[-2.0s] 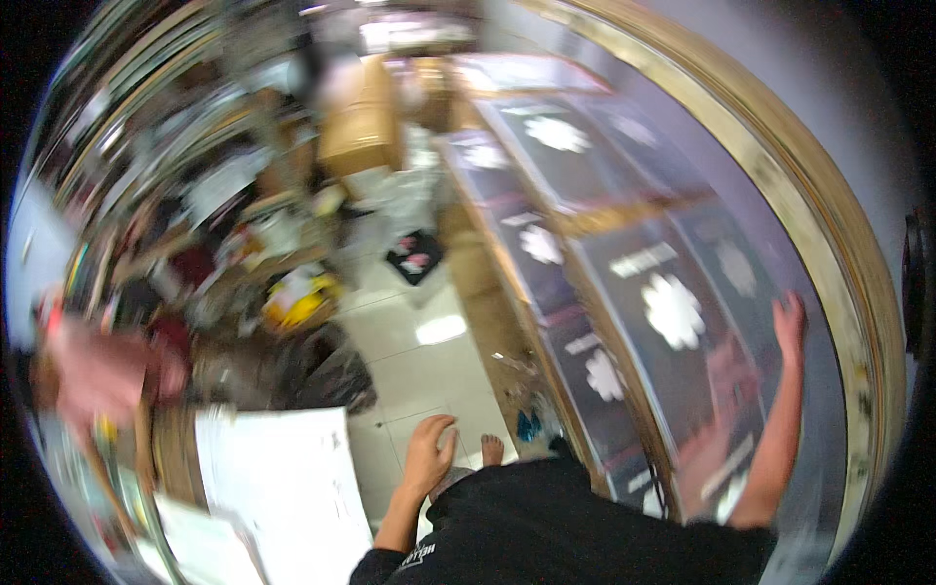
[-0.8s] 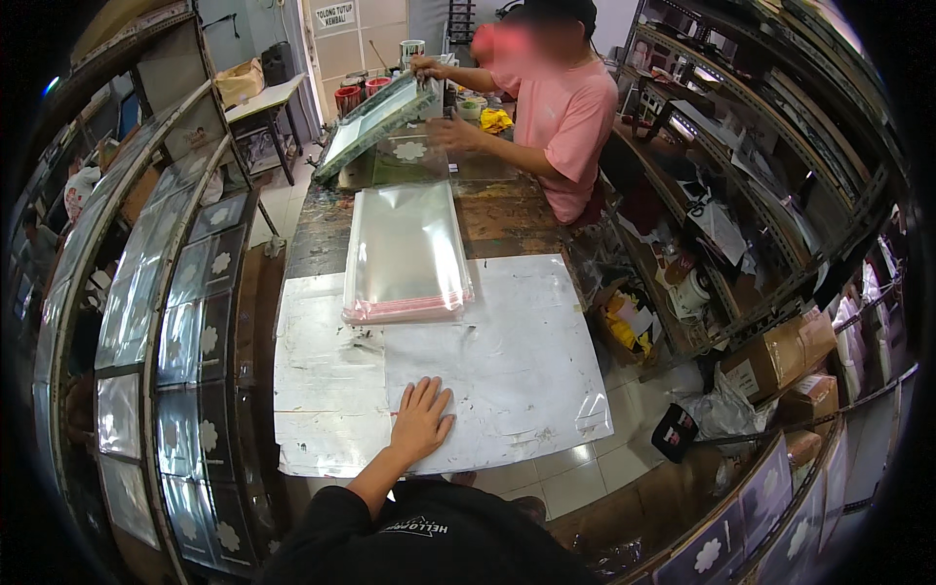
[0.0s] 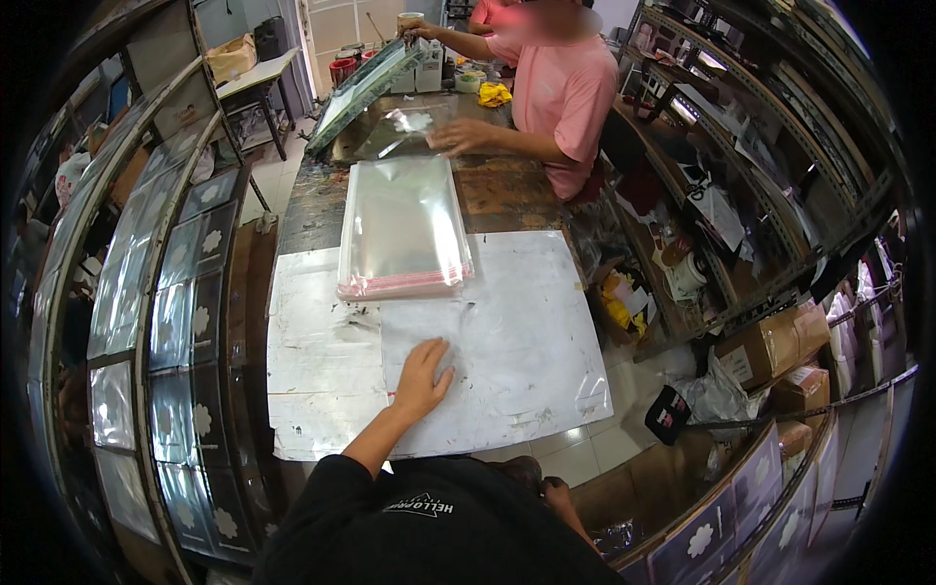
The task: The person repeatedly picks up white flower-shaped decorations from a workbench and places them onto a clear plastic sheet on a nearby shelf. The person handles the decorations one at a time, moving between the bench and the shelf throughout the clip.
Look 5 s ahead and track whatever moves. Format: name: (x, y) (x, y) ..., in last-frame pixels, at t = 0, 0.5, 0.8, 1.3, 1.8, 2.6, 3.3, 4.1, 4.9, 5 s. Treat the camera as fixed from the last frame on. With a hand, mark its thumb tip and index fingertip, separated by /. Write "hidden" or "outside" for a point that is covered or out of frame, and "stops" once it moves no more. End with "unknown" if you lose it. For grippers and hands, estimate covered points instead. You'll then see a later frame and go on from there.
clear plastic sheet with white flower print: (412, 124) (439, 207) (518, 293) (613, 434) (752, 577) outside stops
left hand: (451, 373)/(446, 345) (412, 267)/(421, 253) (509, 369)/(535, 356) (574, 491)/(607, 481) (576, 485)/(604, 472) (555, 473)/(577, 466) (556, 470)/(575, 463) (514, 402)/(521, 375) (487, 367)/(477, 344) (485, 369)/(476, 346)
right hand: (543, 480)/(544, 477) (544, 500)/(544, 499) (569, 464)/(572, 446) (626, 474)/(637, 456) unknown

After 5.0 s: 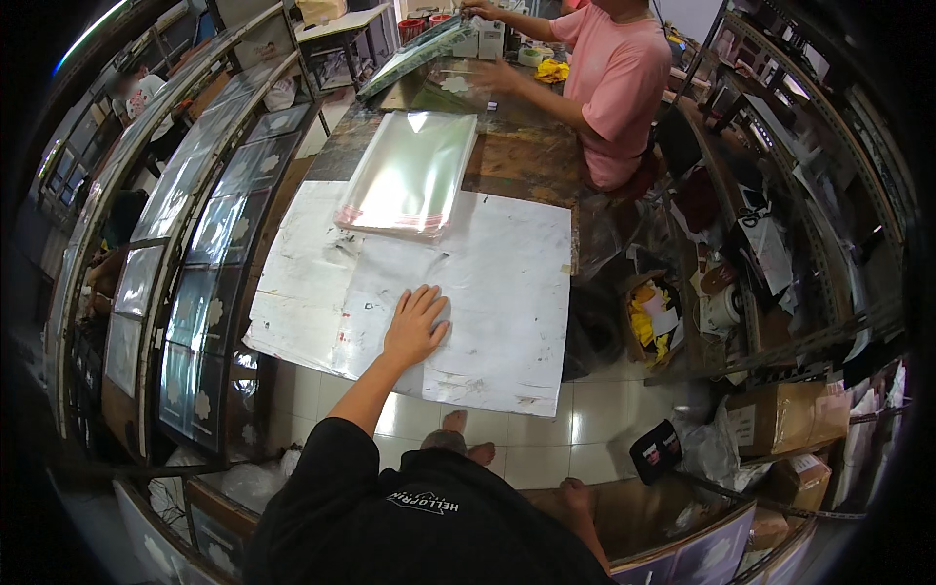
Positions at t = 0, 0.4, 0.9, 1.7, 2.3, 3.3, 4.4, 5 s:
clear plastic sheet with white flower print: hidden (459, 78) (459, 78) (519, 242) (665, 391) outside outside outside
left hand: (445, 325)/(443, 300) (443, 325)/(442, 300) (451, 270)/(439, 234) (521, 305)/(528, 289) (622, 444)/(642, 417) (563, 451)/(566, 439) (535, 430)/(531, 422) (543, 440)/(542, 433)
right hand: (563, 482)/(562, 482) (559, 487)/(561, 483) (576, 458)/(578, 454) (580, 428)/(590, 404) (654, 418)/(661, 410) unknown

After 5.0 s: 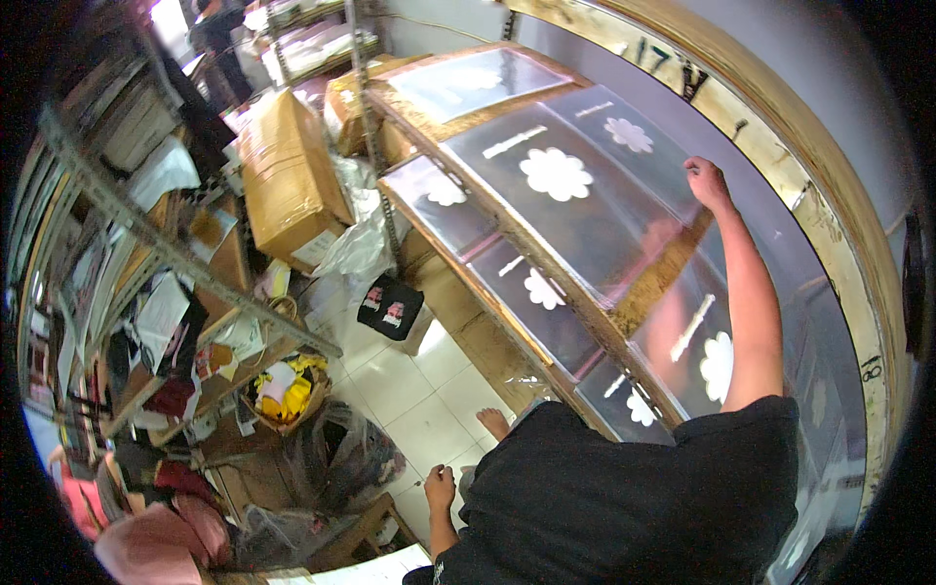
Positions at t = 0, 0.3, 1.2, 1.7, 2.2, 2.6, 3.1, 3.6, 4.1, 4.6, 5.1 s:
clear plastic sheet with white flower print: hidden hidden hidden hidden hidden outside (327, 573) (333, 410) (519, 160) (557, 184) (561, 177)
left hand: (447, 467)/(443, 466) (430, 463)/(421, 455) outside outside outside outside (392, 534)/(360, 527) (400, 519)/(363, 507) (395, 512)/(369, 502) (404, 507)/(378, 494) (409, 511)/(384, 498)
right hand: (691, 173)/(688, 167) (552, 143)/(539, 132) (444, 450)/(444, 448) (442, 440)/(440, 436) (459, 431)/(456, 426) (440, 461)/(435, 456) (377, 541)/(355, 521) (392, 288)/(355, 262) (648, 178)/(655, 147) (655, 217)/(675, 198) (652, 209)/(666, 199)

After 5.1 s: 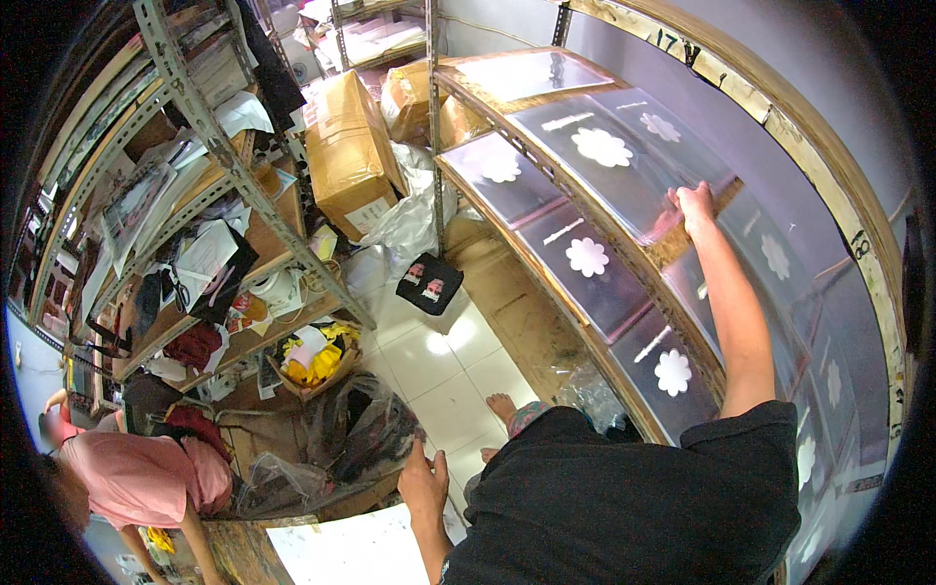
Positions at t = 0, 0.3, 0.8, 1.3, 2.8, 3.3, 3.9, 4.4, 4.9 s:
clear plastic sheet with white flower print: hidden hidden hidden hidden outside outside (320, 529) (335, 344) (428, 78)
left hand: (440, 455)/(416, 441) (441, 458)/(417, 445) (435, 477)/(411, 468) (420, 537)/(392, 553) (418, 554)/(399, 568) outside (334, 472)/(297, 478) (302, 313)/(262, 323) (359, 356)/(343, 359)
right hand: (678, 189)/(690, 182) (685, 177)/(706, 162) (538, 154)/(535, 136) (480, 369)/(469, 370) (453, 346)/(451, 345) (444, 354)/(443, 353) (397, 429)/(383, 431) (365, 317)/(346, 314) (499, 49)/(486, 37)

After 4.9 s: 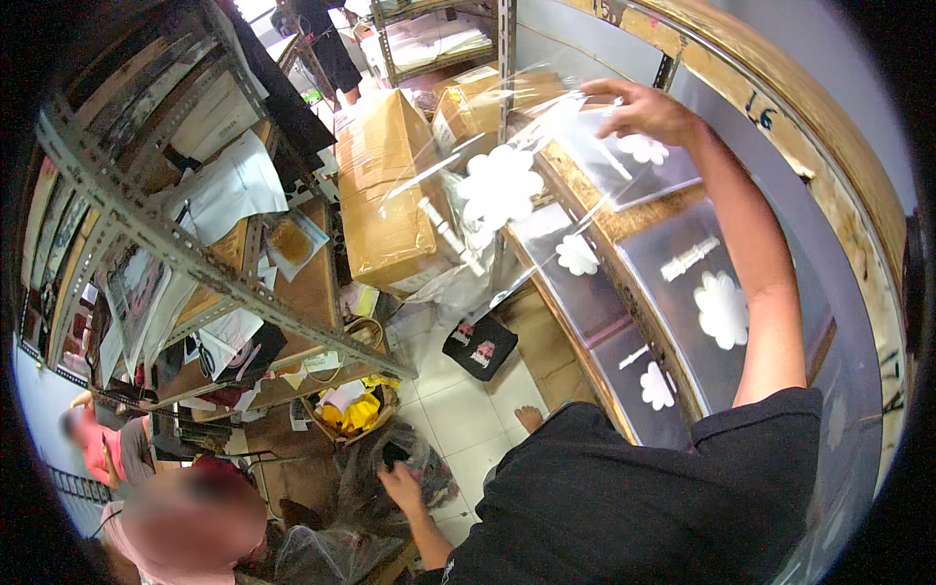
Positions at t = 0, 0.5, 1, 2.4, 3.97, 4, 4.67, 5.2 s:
clear plastic sheet with white flower print: (500, 186) (621, 148) (638, 146) (629, 152) stops
left hand: (399, 463)/(382, 458) (453, 481)/(452, 484) (457, 463)/(460, 466) (476, 456)/(469, 453) outside outside outside outside
right hand: (606, 131)/(584, 97) (691, 137)/(678, 121) (704, 144)/(698, 128) (696, 79)/(695, 75) (499, 466)/(495, 461) (502, 468)/(498, 464) (495, 470)/(491, 465) (470, 534)/(455, 525)

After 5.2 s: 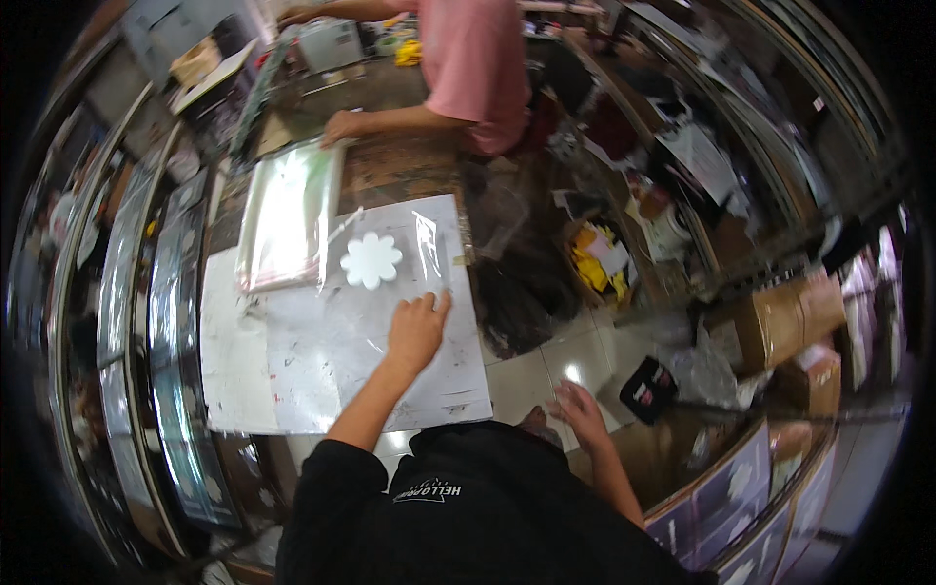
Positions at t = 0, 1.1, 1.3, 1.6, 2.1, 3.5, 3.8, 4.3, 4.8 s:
clear plastic sheet with white flower print: (371, 260) (751, 391) (759, 429) (752, 515) (741, 532) (760, 505) hidden hidden hidden
left hand: (434, 317)/(442, 296) (541, 429)/(544, 416) (508, 441)/(505, 433) (497, 443)/(493, 435) (504, 434)/(500, 427) (554, 430)/(558, 415) (479, 381)/(478, 352) (394, 367)/(379, 341) (395, 365)/(380, 340)
right hand: (562, 403)/(560, 385) (745, 448)/(750, 436) (747, 507)/(757, 500) (710, 572)/(717, 576) outside (666, 441)/(666, 435) (540, 444)/(539, 438) (567, 443)/(568, 438) (537, 451)/(541, 445)

